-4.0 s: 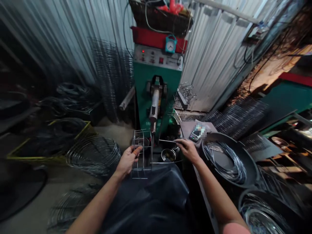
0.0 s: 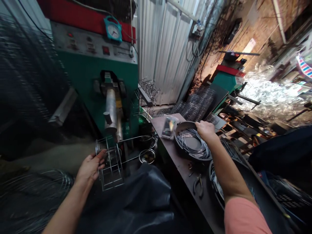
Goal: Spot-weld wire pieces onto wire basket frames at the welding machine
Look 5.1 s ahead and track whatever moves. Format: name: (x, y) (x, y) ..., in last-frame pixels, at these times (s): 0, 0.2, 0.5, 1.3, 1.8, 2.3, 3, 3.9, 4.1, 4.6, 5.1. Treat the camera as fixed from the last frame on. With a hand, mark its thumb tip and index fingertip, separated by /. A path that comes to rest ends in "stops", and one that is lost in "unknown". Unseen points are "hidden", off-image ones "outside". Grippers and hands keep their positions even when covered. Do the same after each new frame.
round wire basket frame: hidden (109, 163) (108, 160) (106, 157) (105, 155) (106, 154) (97, 195) (109, 197) (106, 195) (92, 203) (93, 199)
U-shaped wire handle: hidden (137, 145) (135, 144) (133, 143) (130, 142) (130, 141) (138, 164) (155, 175) (148, 184) (138, 190) (135, 185)
right hand: (196, 126)/(195, 127) (174, 135)/(172, 134) (140, 142)/(139, 142) (135, 141)/(133, 142) (134, 138)/(132, 138) (134, 137)/(133, 135) (113, 198)/(107, 198) (111, 158)/(110, 164) (116, 153)/(116, 161) (163, 165)/(157, 162) (149, 183)/(148, 182)

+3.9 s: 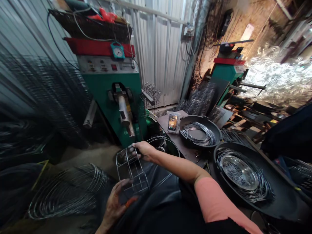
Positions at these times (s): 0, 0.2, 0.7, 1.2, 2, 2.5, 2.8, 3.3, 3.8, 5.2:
round wire basket frame: (132, 171) (129, 170) (120, 176) (120, 176) (118, 177) (118, 169) (120, 162) (125, 156) (126, 151) (127, 147)
U-shaped wire handle: (163, 156) (159, 163) (152, 168) (150, 168) (141, 165) (138, 155) (136, 153) (139, 146) (141, 140) (141, 136)
left hand: (135, 196)/(129, 181) (129, 192)/(121, 176) (118, 184)/(112, 174) (114, 191)/(111, 182) (115, 180)/(112, 177) (117, 162)/(114, 161) (119, 155)/(116, 155) (124, 146)/(121, 148) (125, 141)/(122, 144) (124, 139)/(120, 142)
right hand: (129, 143)/(129, 148) (132, 141)/(133, 147) (171, 153)/(166, 151) (161, 165)/(159, 165) (145, 168)/(143, 165) (140, 151)/(142, 152) (139, 147)/(141, 148) (140, 139)/(142, 141) (140, 133)/(143, 135) (140, 135)/(142, 136)

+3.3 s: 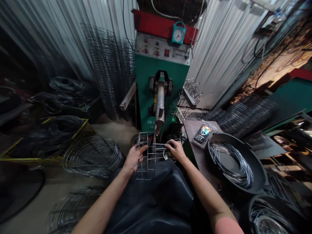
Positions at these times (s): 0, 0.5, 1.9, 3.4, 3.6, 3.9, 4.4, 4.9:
round wire basket frame: (145, 157) (148, 151) (150, 148) (150, 145) (149, 144) (143, 156) (146, 180) (143, 208)
U-shaped wire handle: (161, 151) (165, 145) (167, 141) (167, 136) (166, 138) (171, 147) (158, 148) (158, 136)
left hand: (148, 146)/(144, 144) (151, 140)/(146, 140) (151, 138)/(145, 138) (151, 132)/(147, 133) (151, 133)/(146, 134) (135, 148)/(131, 151) (121, 154)/(119, 142) (143, 139)/(142, 130)
right hand: (165, 144)/(166, 146) (168, 137)/(169, 140) (167, 139)/(167, 141) (165, 134)/(167, 135) (164, 135)/(166, 136) (178, 150)/(181, 141) (161, 147)/(163, 146) (171, 137)/(169, 132)

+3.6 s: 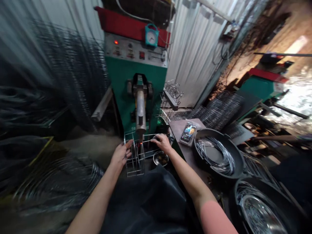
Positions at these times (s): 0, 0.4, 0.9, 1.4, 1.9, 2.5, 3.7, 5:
round wire basket frame: (134, 154) (128, 169) (132, 198) (131, 232) outside outside (141, 220) (134, 216)
U-shaped wire handle: (152, 143) (158, 152) (143, 158) (141, 146) (138, 161) (136, 162) (138, 153) (137, 152)
left hand: (135, 141)/(129, 144) (117, 161)/(113, 167) (96, 175)/(93, 161) (121, 153)/(121, 141) (131, 161)/(132, 153) (129, 160)/(134, 151) (132, 146)/(137, 142) (132, 145)/(136, 141)
right hand: (150, 141)/(152, 142) (166, 154)/(167, 144) (146, 157)/(147, 155) (155, 144)/(152, 138) (152, 152)/(148, 149) (152, 154)/(145, 148) (151, 143)/(148, 142) (149, 143)/(150, 146)

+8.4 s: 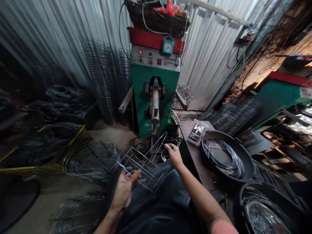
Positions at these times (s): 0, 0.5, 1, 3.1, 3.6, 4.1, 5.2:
round wire basket frame: (140, 169) (139, 168) (139, 162) (138, 173) (136, 174) (134, 172) (136, 168)
U-shaped wire handle: (156, 144) (154, 143) (152, 140) (164, 163) (159, 153) (155, 147) (154, 143)
small wire piece: (164, 145) (158, 141) (156, 136) hidden hidden hidden hidden
left hand: (140, 172)/(131, 168) (138, 170)/(131, 169) (138, 164)/(130, 162) (138, 197)/(135, 178) (131, 177)/(127, 175) (130, 174)/(127, 172) (130, 169)/(129, 168)
right hand: (166, 144)/(165, 149) (159, 141)/(159, 146) (157, 136)/(157, 140) unknown

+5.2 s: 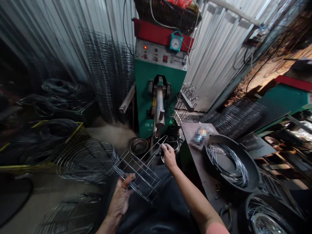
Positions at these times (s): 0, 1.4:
round wire basket frame: (137, 175) (140, 167)
left hand: (130, 178)/(129, 176) (135, 166)/(134, 165)
right hand: (162, 144)/(161, 150) (157, 165)/(154, 166)

